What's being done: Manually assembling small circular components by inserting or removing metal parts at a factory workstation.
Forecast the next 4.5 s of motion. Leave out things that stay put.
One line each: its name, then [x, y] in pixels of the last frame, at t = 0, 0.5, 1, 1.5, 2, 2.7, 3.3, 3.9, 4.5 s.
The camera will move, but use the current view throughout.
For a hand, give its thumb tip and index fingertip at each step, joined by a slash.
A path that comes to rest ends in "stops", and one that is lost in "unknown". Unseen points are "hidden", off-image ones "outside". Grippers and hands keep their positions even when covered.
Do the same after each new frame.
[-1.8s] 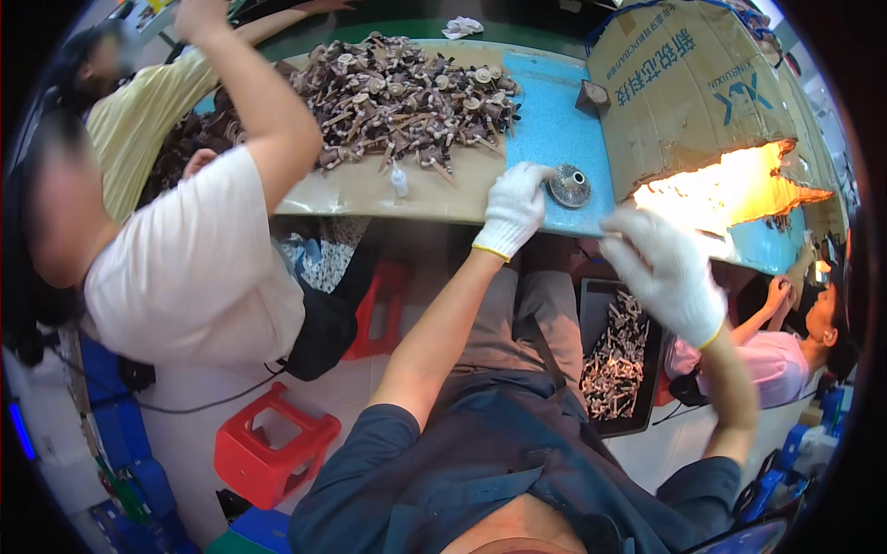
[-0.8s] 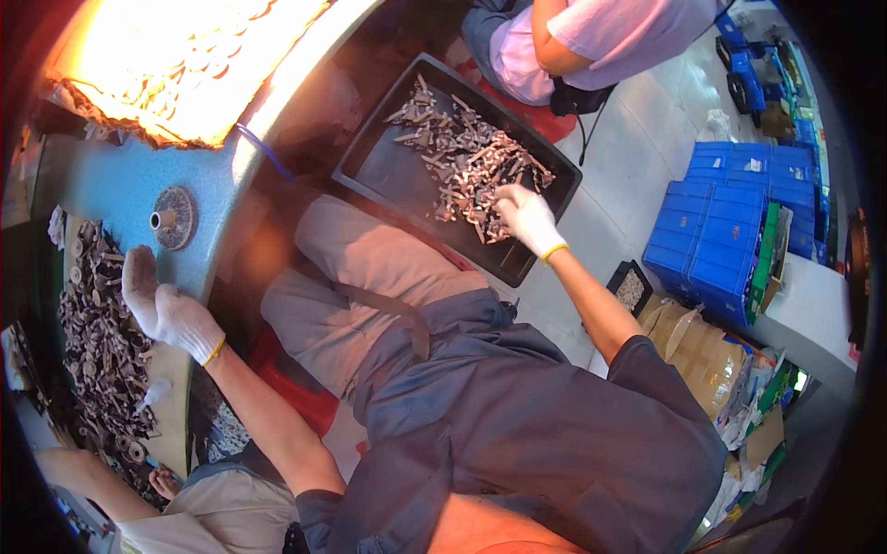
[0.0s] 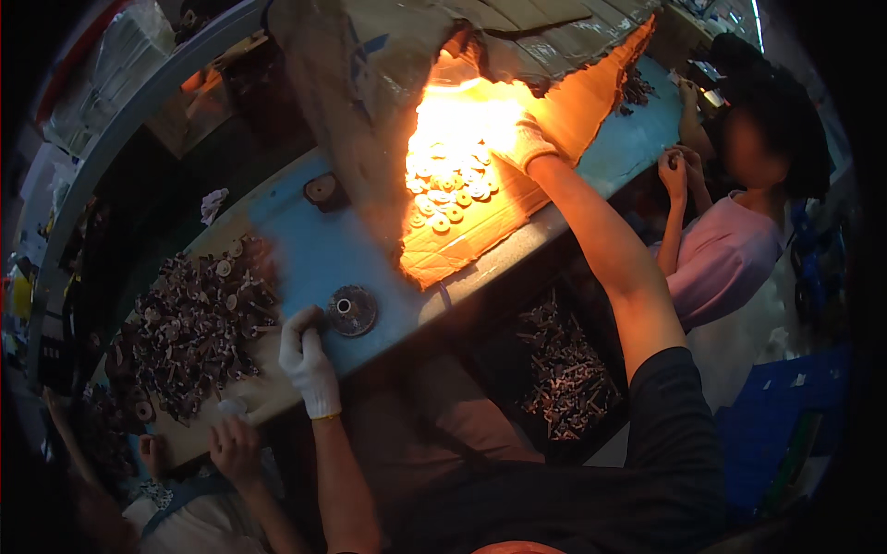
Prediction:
small beige ring disc: hidden hidden hidden [374, 342] [352, 338] [325, 333] [320, 325] [329, 309] hidden
left hand: [309, 330]/[313, 311] [314, 331]/[319, 312] [308, 328]/[314, 310] [370, 358]/[363, 333] [362, 354]/[365, 338] [310, 334]/[321, 327] [313, 307]/[310, 300] [321, 305]/[321, 299] [334, 299]/[338, 296]
right hand: [478, 123]/[482, 118] [477, 112]/[480, 107] [467, 199]/[460, 195] [380, 336]/[373, 333] [365, 338]/[371, 337] [524, 368]/[520, 367] [567, 346]/[571, 340] [528, 324]/[548, 318] [522, 342]/[532, 325]

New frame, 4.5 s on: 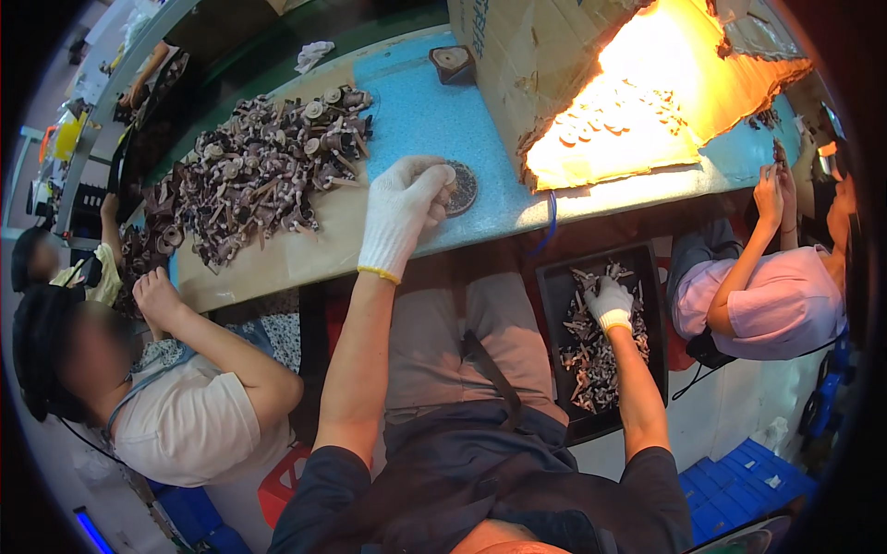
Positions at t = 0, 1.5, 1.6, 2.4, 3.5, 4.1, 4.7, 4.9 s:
left hand: [444, 166]/[444, 167] [456, 173]/[446, 151] [455, 179]/[447, 160] [465, 188]/[451, 160] [472, 177]/[468, 164] stops
right hand: [588, 295]/[602, 283] [600, 294]/[597, 276] [590, 293]/[583, 280] [565, 249]/[566, 230] [466, 164]/[455, 130] [467, 163]/[459, 129] [458, 169]/[462, 139] [456, 170]/[464, 143]

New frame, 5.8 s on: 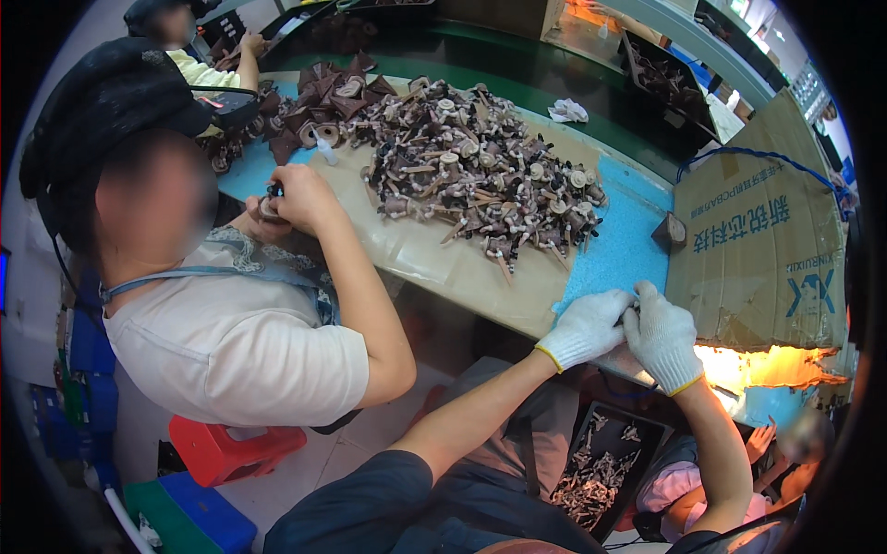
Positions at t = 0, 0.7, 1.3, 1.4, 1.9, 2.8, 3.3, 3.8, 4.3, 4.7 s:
small beige ring disc: hidden hidden hidden hidden hidden hidden hidden [628, 317] [604, 328] [598, 331]
brown plastic figurine body: [633, 303] [638, 305] hidden hidden hidden hidden hidden [621, 321] [615, 337] [606, 338]
left hand: [628, 321]/[626, 307] [630, 322]/[629, 309] [616, 311]/[616, 293] [597, 290]/[594, 280] [628, 283]/[623, 262] [659, 299]/[657, 294] [634, 279]/[635, 270] [627, 323]/[631, 302] [590, 324]/[596, 287] [597, 339]/[606, 309]
right hand: [633, 312]/[643, 291] [636, 314]/[645, 295] [638, 313]/[648, 289] [637, 313]/[648, 290] [634, 313]/[645, 294] [631, 326]/[641, 311] [637, 298]/[645, 291] [634, 305]/[637, 297] [631, 299]/[607, 322] [623, 300]/[602, 315]

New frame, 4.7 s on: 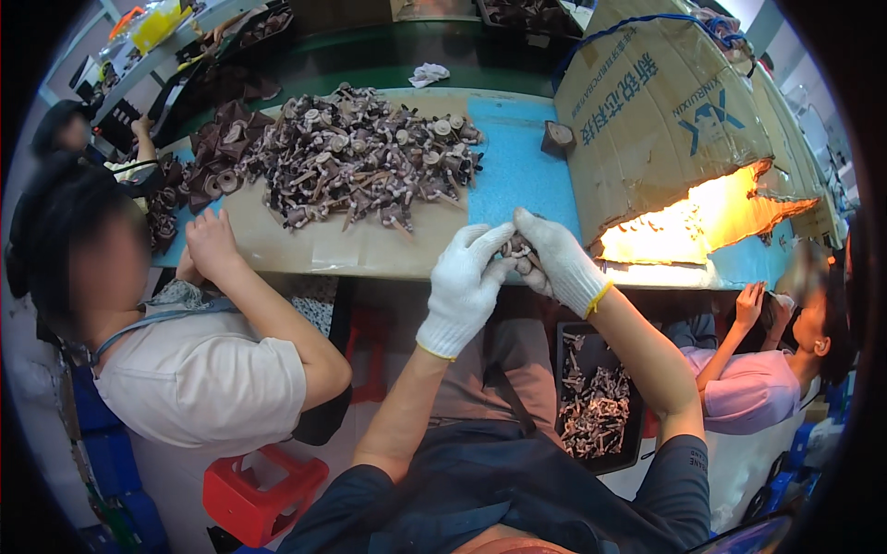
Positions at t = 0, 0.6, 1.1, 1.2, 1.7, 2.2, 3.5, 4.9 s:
brown plastic figurine body: hidden hidden hidden hidden hidden [595, 377] [558, 220] [552, 244]
left hand: [510, 255]/[505, 226] [428, 158]/[413, 139] [464, 203]/[461, 191] [467, 203]/[464, 193] [637, 269]/[636, 255] [602, 201]/[599, 195] [532, 215]/[535, 216] [546, 246]/[541, 218]
right hand: [522, 212]/[513, 235] [573, 333]/[561, 333] [612, 364]/[614, 363] [613, 344]/[621, 339] [602, 342]/[617, 339] [596, 368]/[594, 366] [549, 227]/[561, 203] [553, 212]/[547, 224]

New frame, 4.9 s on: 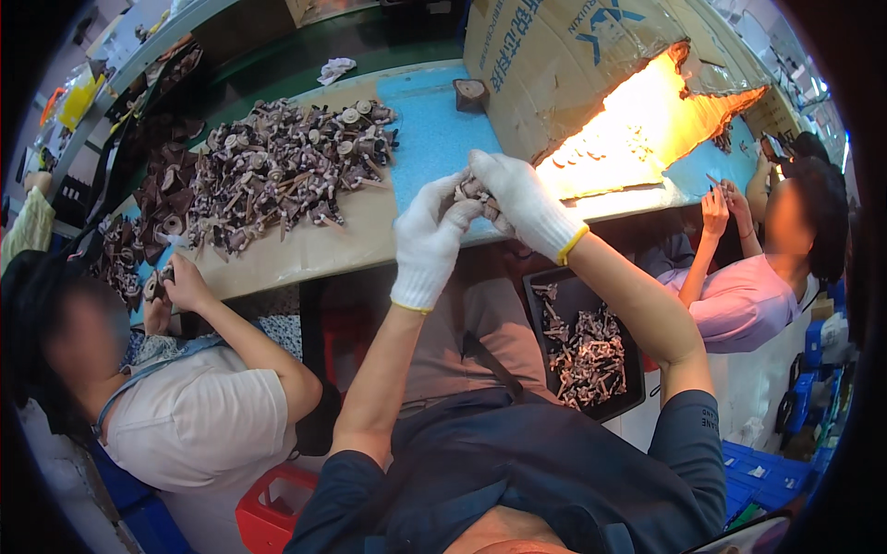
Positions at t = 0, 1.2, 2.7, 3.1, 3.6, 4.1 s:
left hand: [471, 201]/[461, 175] [460, 203]/[456, 183] [417, 169]/[416, 162] [417, 177]/[415, 170] [435, 172]/[431, 164] [436, 166]/[433, 156]
right hand: [470, 166]/[471, 180] [480, 161]/[470, 190] [602, 168]/[597, 169] [586, 88]/[588, 87] [609, 90]/[610, 89] [562, 187]/[560, 184]

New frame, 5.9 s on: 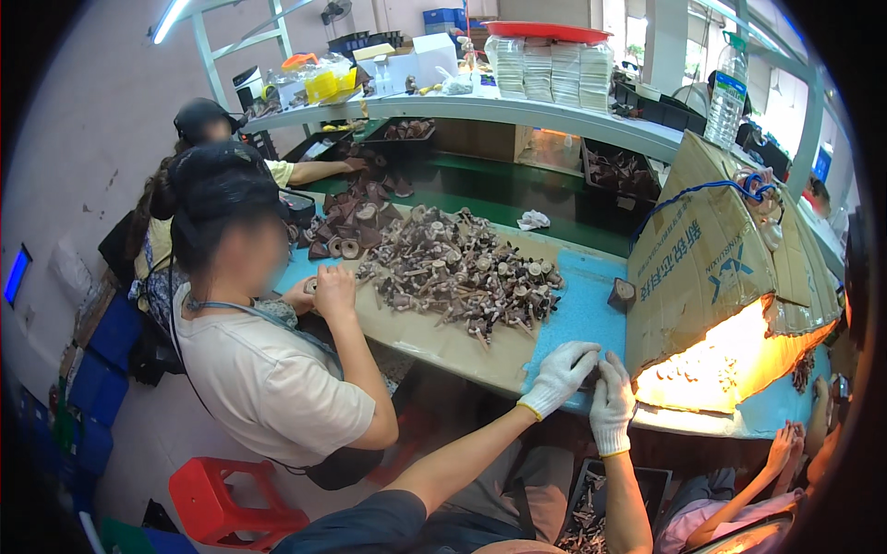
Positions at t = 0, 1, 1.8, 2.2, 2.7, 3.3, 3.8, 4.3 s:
brown plastic figurine body: hidden hidden hidden [621, 455] [607, 348] [608, 339] [609, 331] [595, 380]
left hand: [593, 355]/[595, 347] [586, 360]/[584, 348] [589, 371]/[587, 347] [589, 373]/[589, 351] [595, 375]/[594, 354] [606, 336]/[603, 322] [578, 325]/[582, 321] [583, 375]/[588, 351]
right hand: [603, 381]/[605, 361] [595, 525]/[603, 526] [596, 492]/[609, 482] [628, 448]/[630, 437] [598, 352]/[610, 351] [596, 367]/[604, 359] [600, 332]/[605, 348] [607, 342]/[591, 374]

